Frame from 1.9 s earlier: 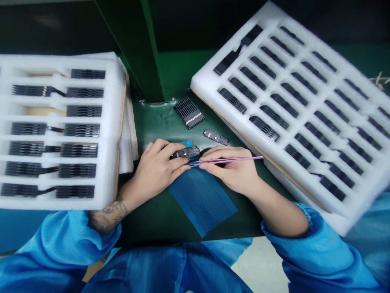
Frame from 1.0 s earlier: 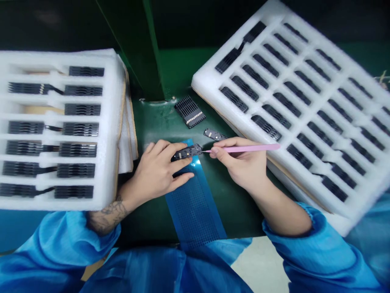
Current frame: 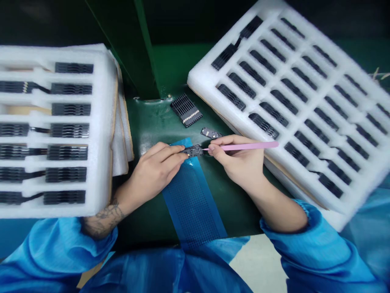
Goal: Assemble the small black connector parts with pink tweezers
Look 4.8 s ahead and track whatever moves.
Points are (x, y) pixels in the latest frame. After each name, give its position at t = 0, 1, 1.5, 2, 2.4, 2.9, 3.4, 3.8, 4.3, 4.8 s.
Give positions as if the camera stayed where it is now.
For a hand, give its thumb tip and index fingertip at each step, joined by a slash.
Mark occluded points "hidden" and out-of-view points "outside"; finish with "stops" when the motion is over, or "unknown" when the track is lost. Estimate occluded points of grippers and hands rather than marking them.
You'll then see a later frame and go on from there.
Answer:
pink tweezers: (243, 146) (241, 148) hidden hidden hidden (226, 150) (213, 151) (236, 168) (226, 165) (216, 163)
small black connector plate: (191, 151) (189, 151) hidden hidden hidden (210, 134) (197, 139) (200, 139) stops
small black connector plate: hidden hidden hidden hidden hidden (177, 167) (175, 162) (173, 146) (175, 150) (177, 153)

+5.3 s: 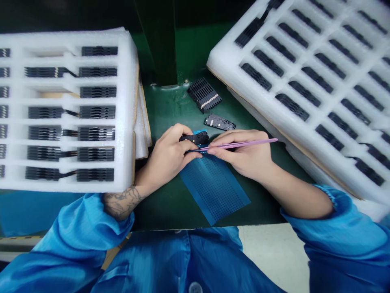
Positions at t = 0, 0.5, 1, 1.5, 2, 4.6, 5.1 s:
pink tweezers: (239, 144) (239, 144) (251, 136) (261, 131) (256, 131) hidden hidden
blue film sheet: (214, 184) (214, 184) (212, 186) (196, 180) stops
right hand: (207, 150)/(209, 148) (206, 151)/(209, 148) (215, 141)/(218, 141) (223, 135)/(226, 136) (220, 134)/(223, 136) unknown

